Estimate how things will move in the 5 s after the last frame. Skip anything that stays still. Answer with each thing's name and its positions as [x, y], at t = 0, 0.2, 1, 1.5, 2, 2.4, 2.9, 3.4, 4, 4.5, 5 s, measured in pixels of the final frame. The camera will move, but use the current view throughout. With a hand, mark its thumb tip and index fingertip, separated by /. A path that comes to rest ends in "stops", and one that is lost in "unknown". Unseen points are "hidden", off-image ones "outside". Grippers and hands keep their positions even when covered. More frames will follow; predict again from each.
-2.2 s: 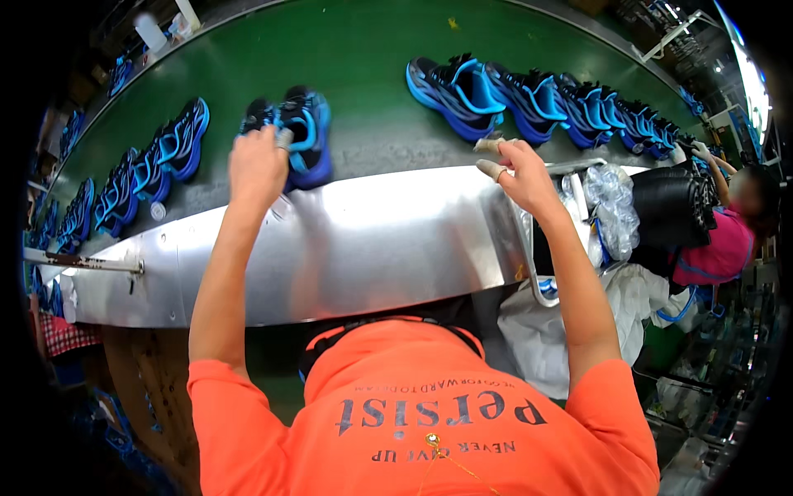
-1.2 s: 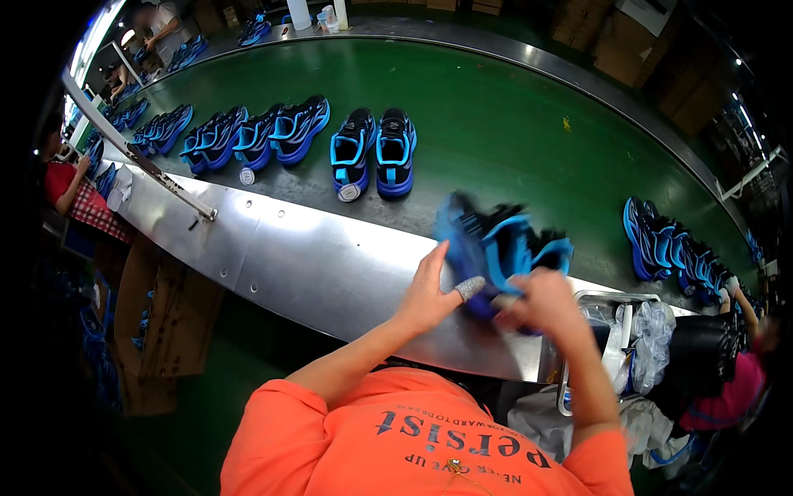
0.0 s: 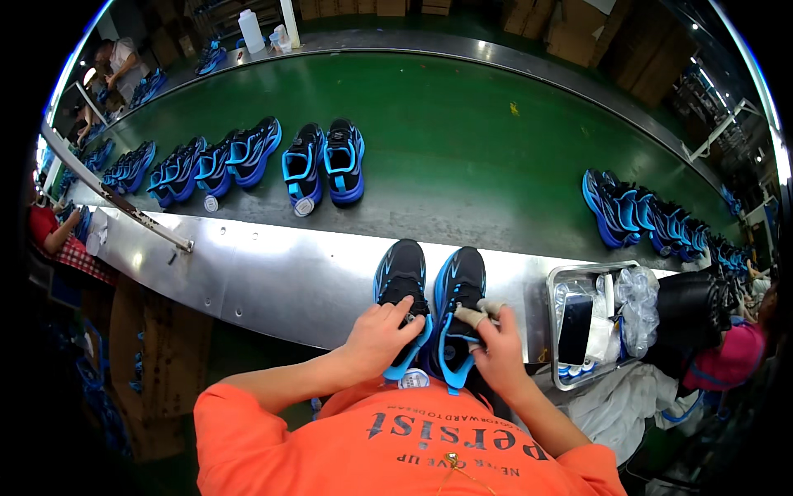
pair of black and blue sneakers: [430, 310] [432, 306] [443, 309] [448, 317] [452, 314] [456, 314] [462, 309] [465, 311] [475, 309] stops
left hand: [402, 335]/[420, 318] [404, 329]/[422, 304] [411, 340]/[428, 321] [422, 322]/[429, 311] [420, 324]/[431, 306] [425, 324]/[438, 300] [483, 352]/[485, 348] [485, 347]/[488, 344] [481, 363]/[489, 352] [474, 368]/[494, 352] [486, 344]/[494, 345]
right hand: [472, 343]/[459, 312] [476, 331]/[458, 305] [475, 346]/[465, 317] [477, 330]/[472, 314] [479, 325]/[479, 309] [485, 332]/[479, 314] [487, 327]/[484, 306] [485, 331]/[485, 312] [500, 339]/[506, 300] [509, 346]/[510, 309] [496, 324]/[496, 307]

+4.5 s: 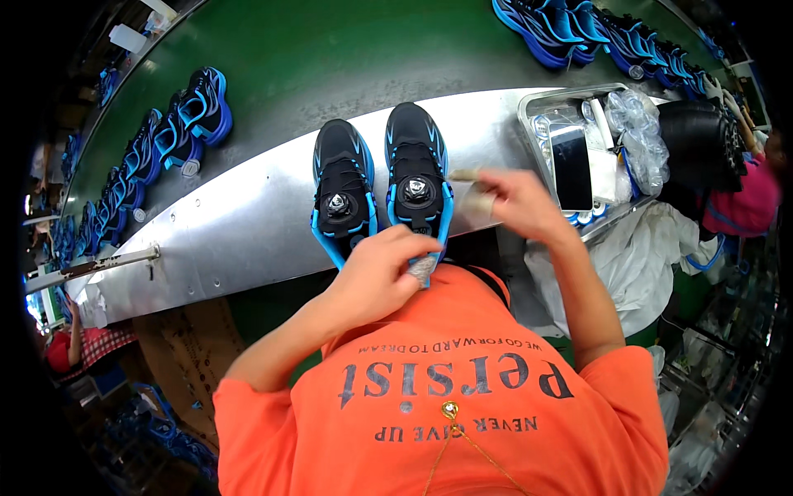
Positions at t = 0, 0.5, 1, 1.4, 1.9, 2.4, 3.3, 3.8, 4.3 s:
pair of black and blue sneakers: [382, 186] [381, 189] [380, 187] [377, 185] [374, 183] [376, 184] [370, 183] [378, 178] [280, 76]
left hand: [417, 259]/[438, 231] [425, 224]/[440, 220] [430, 221]/[443, 219] [376, 215]/[372, 190] [355, 213]/[365, 177] [358, 207]/[361, 175] [355, 216]/[367, 186] [379, 271]/[393, 242] [280, 81]/[273, 82]
right hand: [460, 217]/[452, 167] [428, 194]/[420, 173] [427, 196]/[416, 169] [430, 192]/[424, 168] [437, 167]/[430, 155] [427, 170]/[427, 162] [405, 168]/[404, 164] [352, 210]/[348, 190] [509, 97]/[508, 82]

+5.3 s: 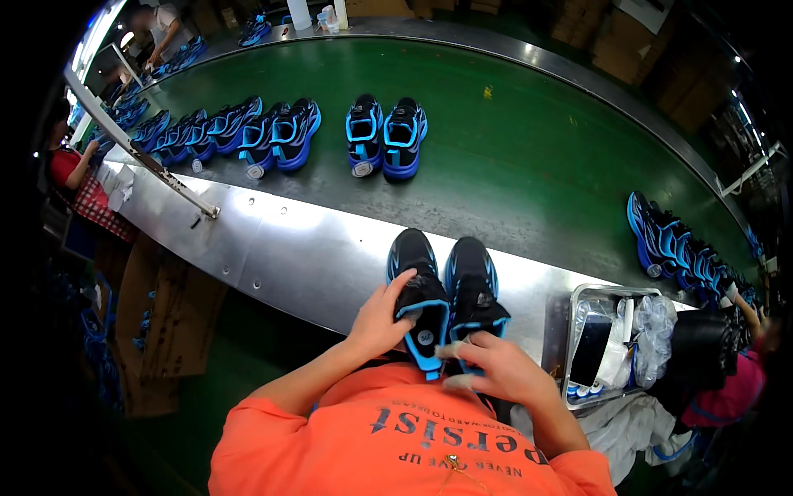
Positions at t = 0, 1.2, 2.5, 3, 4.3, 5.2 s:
pair of black and blue sneakers: [446, 298] [449, 315] [459, 324] [462, 321] [483, 323] [493, 326]
left hand: [418, 317]/[411, 267] [439, 341]/[456, 312] [448, 319]/[457, 305] [449, 319]/[463, 304] stops
right hand: [454, 380]/[450, 350] [478, 353]/[474, 325] [488, 351]/[477, 334] [498, 339]/[494, 317] [502, 345]/[499, 321] [499, 346]/[499, 326]

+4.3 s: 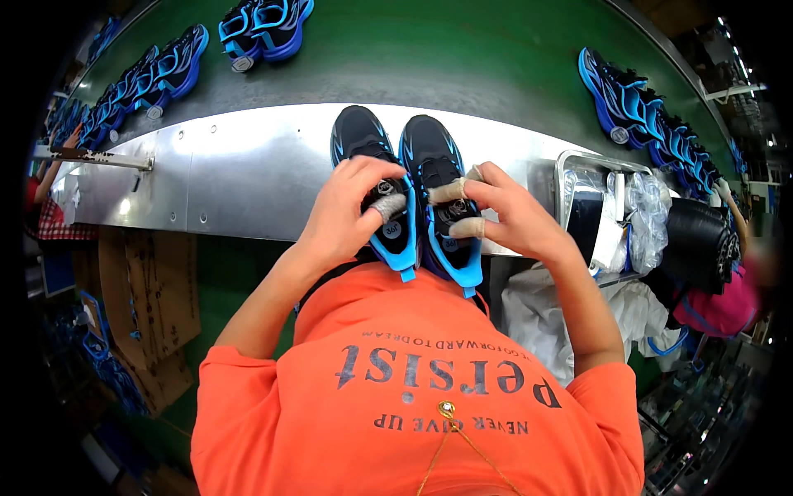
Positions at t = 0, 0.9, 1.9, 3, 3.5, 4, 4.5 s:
pair of black and blue sneakers: [406, 192] [412, 193] [413, 195] [409, 188] [419, 190] [406, 136] [322, 16]
left hand: [381, 207]/[401, 178] [380, 207]/[403, 183] [393, 200]/[398, 169] [396, 236]/[408, 214] [445, 274]/[450, 242] [426, 136]/[405, 135] [450, 228]/[479, 202]
right hand: [458, 226]/[448, 196] [455, 228]/[449, 201] [446, 185]/[445, 178] [385, 201]/[384, 182] [480, 217]/[464, 190] [512, 189]/[506, 163] [476, 253]/[469, 222]

